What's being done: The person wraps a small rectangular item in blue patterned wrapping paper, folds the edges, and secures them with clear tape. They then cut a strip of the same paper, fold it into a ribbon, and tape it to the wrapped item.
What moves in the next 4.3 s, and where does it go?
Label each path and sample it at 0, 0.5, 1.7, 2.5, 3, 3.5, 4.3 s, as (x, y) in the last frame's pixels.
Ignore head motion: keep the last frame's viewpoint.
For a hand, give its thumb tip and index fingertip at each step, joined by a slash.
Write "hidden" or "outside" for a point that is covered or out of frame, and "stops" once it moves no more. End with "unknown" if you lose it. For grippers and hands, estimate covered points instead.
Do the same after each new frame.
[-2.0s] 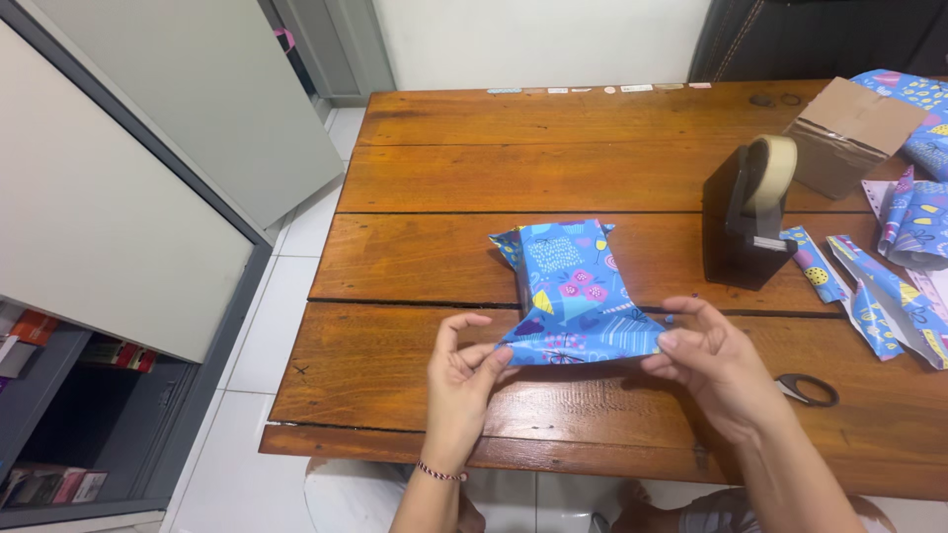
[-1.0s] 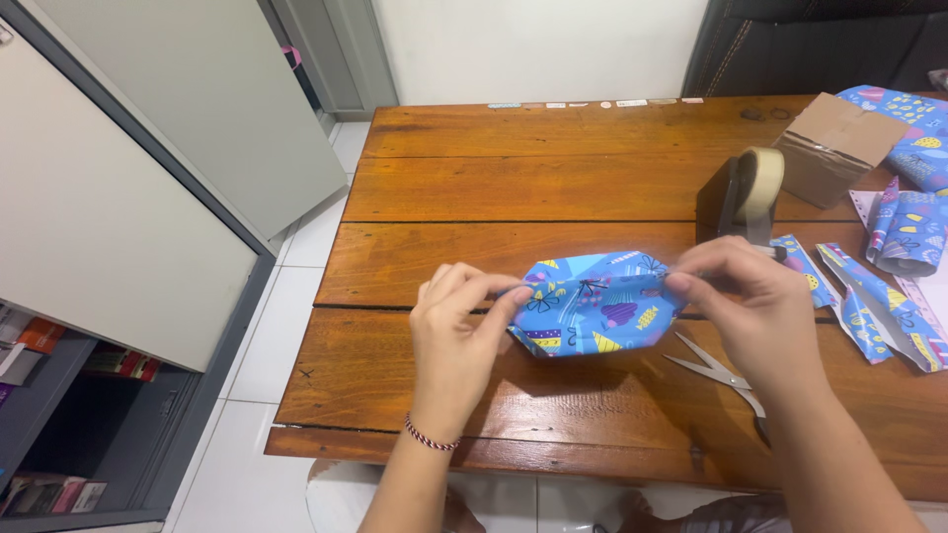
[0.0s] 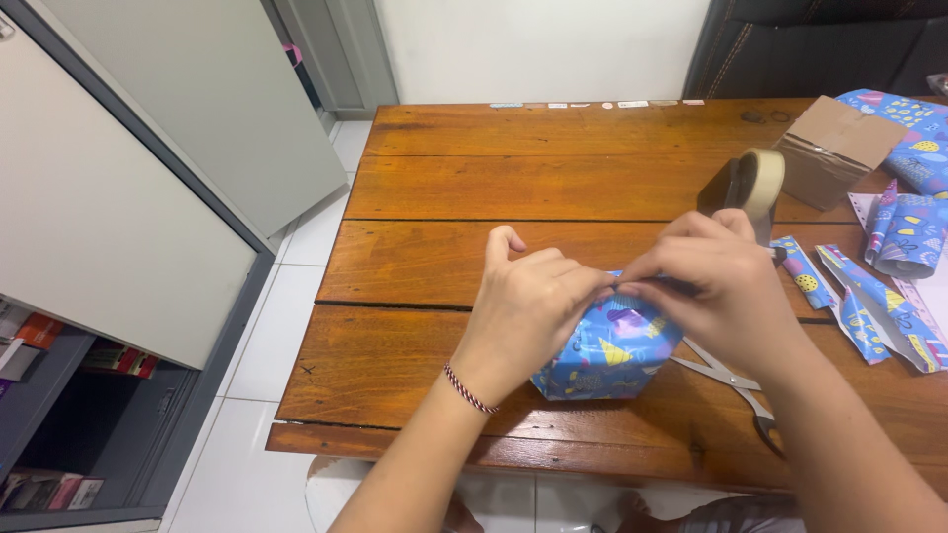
package wrapped in blue patterned paper: (604, 343) (592, 338) (600, 369) (596, 377) (605, 375) stops
left hand: (606, 292)/(605, 284) (560, 294)/(562, 277) (576, 309)/(587, 297) (568, 317)/(583, 315) (576, 327)/(592, 319) (579, 322)/(593, 306) (598, 326)/(600, 315)
right hand: (628, 297)/(635, 285) (657, 285)/(653, 272) (645, 311)/(634, 296) (669, 326)/(648, 312) (633, 326)/(622, 307) (626, 324)/(627, 316) (625, 328)/(621, 313)

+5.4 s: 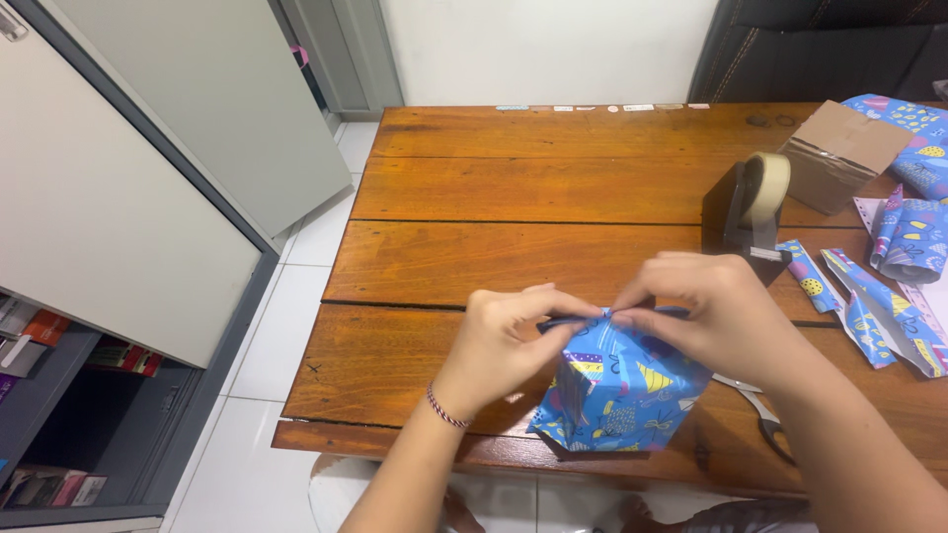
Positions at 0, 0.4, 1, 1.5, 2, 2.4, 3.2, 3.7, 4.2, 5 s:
package wrapped in blue patterned paper: (622, 385) (629, 378) (631, 375) (627, 373) (604, 370) (596, 359) (598, 370) (599, 368) (599, 357) (596, 364)
left hand: (575, 327)/(590, 309) (555, 309)/(572, 309) (576, 283)/(587, 303) (576, 301)/(588, 297) (575, 302)/(578, 296) (590, 305)/(586, 302) (579, 307)/(573, 308) (578, 308)/(574, 309) (587, 310)/(583, 311) (587, 313)/(581, 312)
right hand: (622, 326)/(622, 309) (630, 317)/(631, 305) (635, 314)/(641, 304) (632, 313)/(637, 302) (632, 312)/(636, 299) (648, 299)/(640, 293) (664, 301)/(657, 286) (707, 293)/(681, 282) (653, 309)/(649, 305) (645, 319)/(648, 311)

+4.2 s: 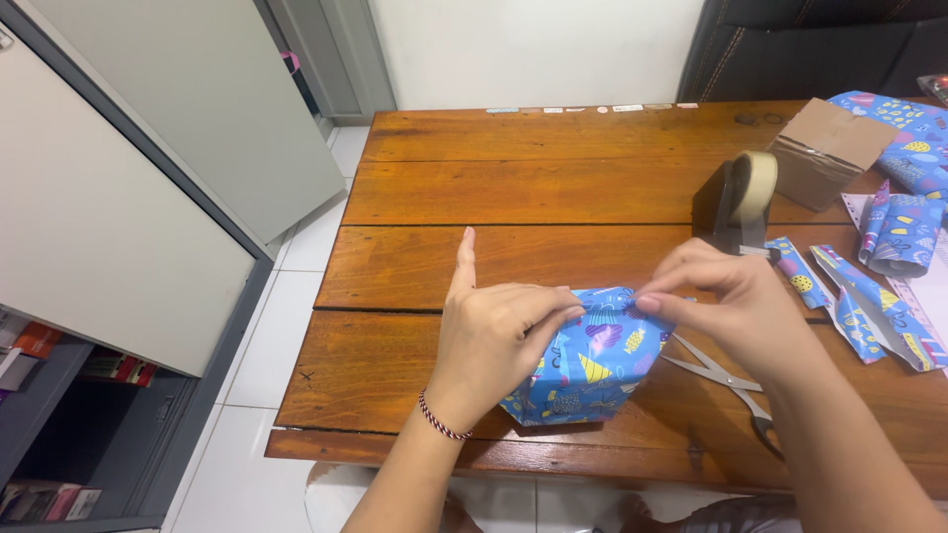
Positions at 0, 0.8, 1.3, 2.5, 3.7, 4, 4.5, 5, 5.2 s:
package wrapped in blue patterned paper: (590, 358) (587, 366) (576, 364) (595, 384) (606, 364) (605, 355) (612, 371) stops
left hand: (576, 312)/(573, 313) (577, 315)/(571, 314) (563, 312)/(559, 313) (580, 319)/(570, 280) (586, 322)/(574, 291) (570, 315)/(572, 300) (576, 314)/(578, 300) (561, 317)/(556, 308) (557, 306)/(561, 306)
right hand: (643, 309)/(639, 306) (635, 319)/(638, 312) (662, 306)/(664, 297) (601, 323)/(598, 311) (618, 324)/(623, 310) (619, 318)/(622, 303) (608, 317)/(603, 304) stops

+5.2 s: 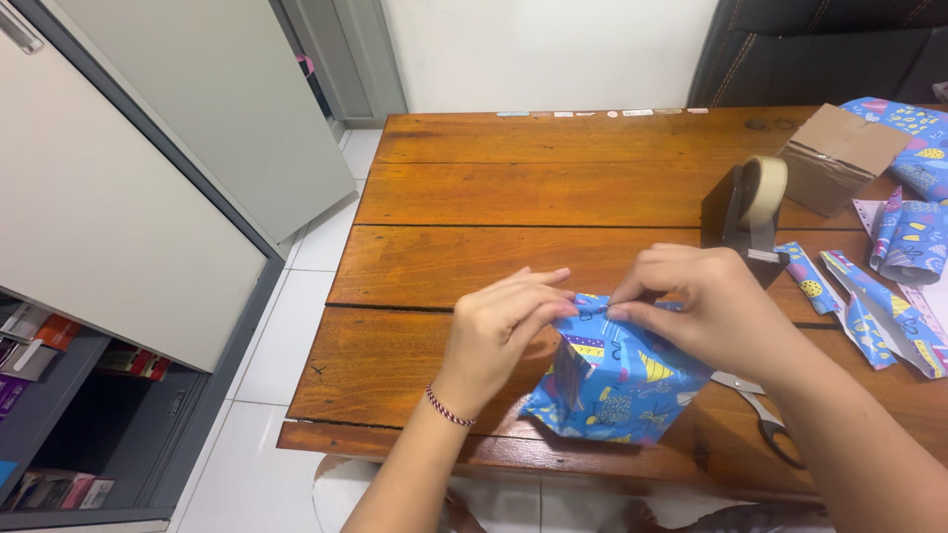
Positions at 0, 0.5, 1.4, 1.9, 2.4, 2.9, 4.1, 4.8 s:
package wrapped in blue patterned paper: (624, 373) (611, 367) (589, 361) (592, 355) (600, 353) (595, 367) (592, 372) (582, 334)
left hand: (568, 302)/(573, 302) (582, 312)/(581, 310) (579, 311)/(572, 310) (586, 313)/(573, 310) (596, 324)/(584, 316) (588, 326)/(575, 322) (573, 315)/(565, 316) (584, 294)/(571, 285)
right hand: (618, 318)/(619, 306) (630, 324)/(633, 313) (643, 319)/(645, 302) (688, 313)/(691, 293) (639, 324)/(644, 306) (643, 327)/(653, 312) (661, 309)/(669, 301) (636, 304)/(651, 294)

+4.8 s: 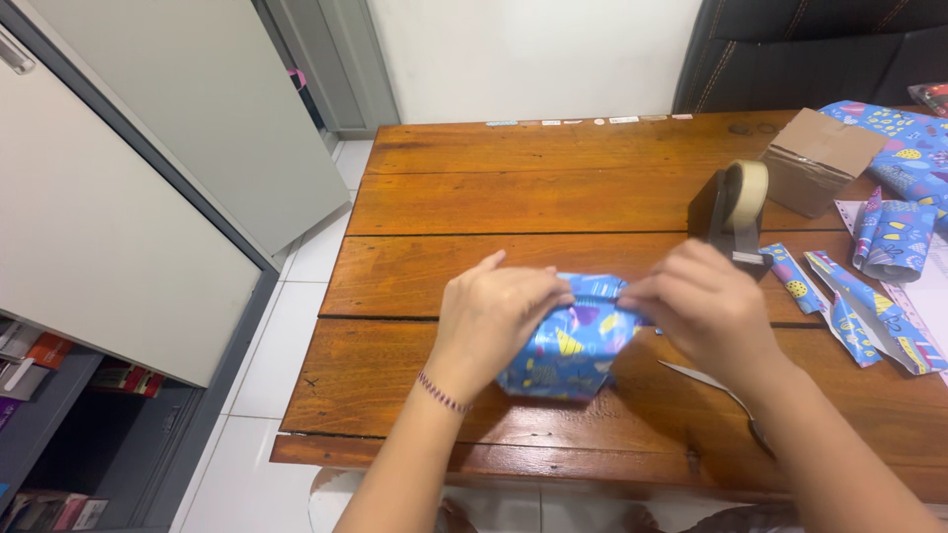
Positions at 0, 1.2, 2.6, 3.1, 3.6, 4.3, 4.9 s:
package wrapped in blue patterned paper: (569, 338) (570, 289) (604, 274) stops
piece of clear tape: hidden hidden hidden hidden hidden (728, 273) (694, 296)
left hand: (570, 298)/(557, 289) (565, 338)/(573, 342) (493, 308)/(514, 343) (714, 260)/(711, 237) (716, 262)/(709, 234) (706, 247)/(708, 242) (687, 278)/(678, 281)
right hand: (621, 307)/(636, 296) (624, 300)/(623, 234) (794, 325)/(724, 354) (743, 250)/(741, 257) (753, 241)/(751, 247) (738, 272)/(729, 279) (795, 307)/(711, 306)

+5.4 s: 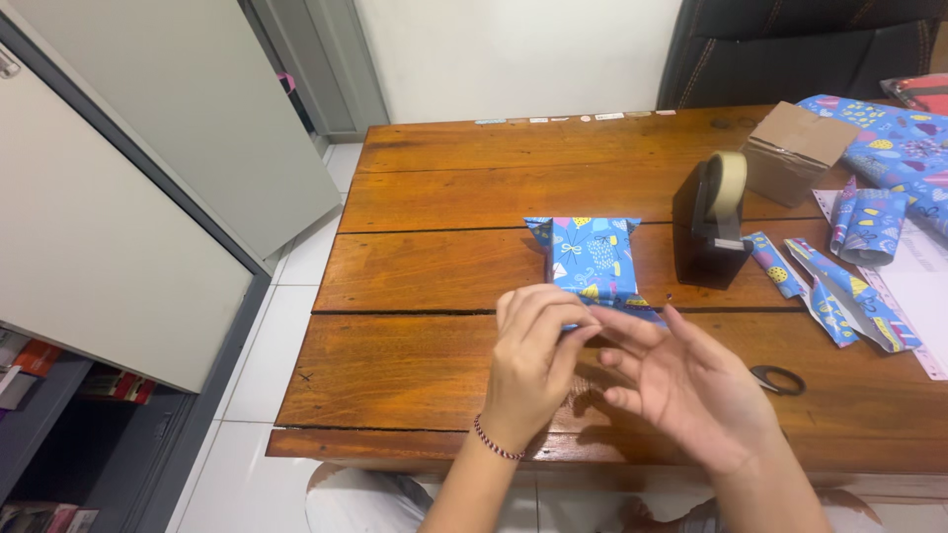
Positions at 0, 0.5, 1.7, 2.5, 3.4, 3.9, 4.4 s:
piece of clear tape: (594, 315) (605, 331) (589, 312) (595, 305) (566, 317) (571, 317) (577, 316)
left hand: (593, 323)/(587, 316) (600, 330)/(593, 332) (531, 318)/(578, 304) (554, 344)/(558, 334) (547, 316)/(563, 317) stops
right hand: (672, 306)/(601, 313) (613, 346)/(615, 330) (605, 325)/(653, 266) (599, 308)/(642, 262) (571, 322)/(598, 276) (574, 322)/(607, 274) (577, 320)/(622, 281)

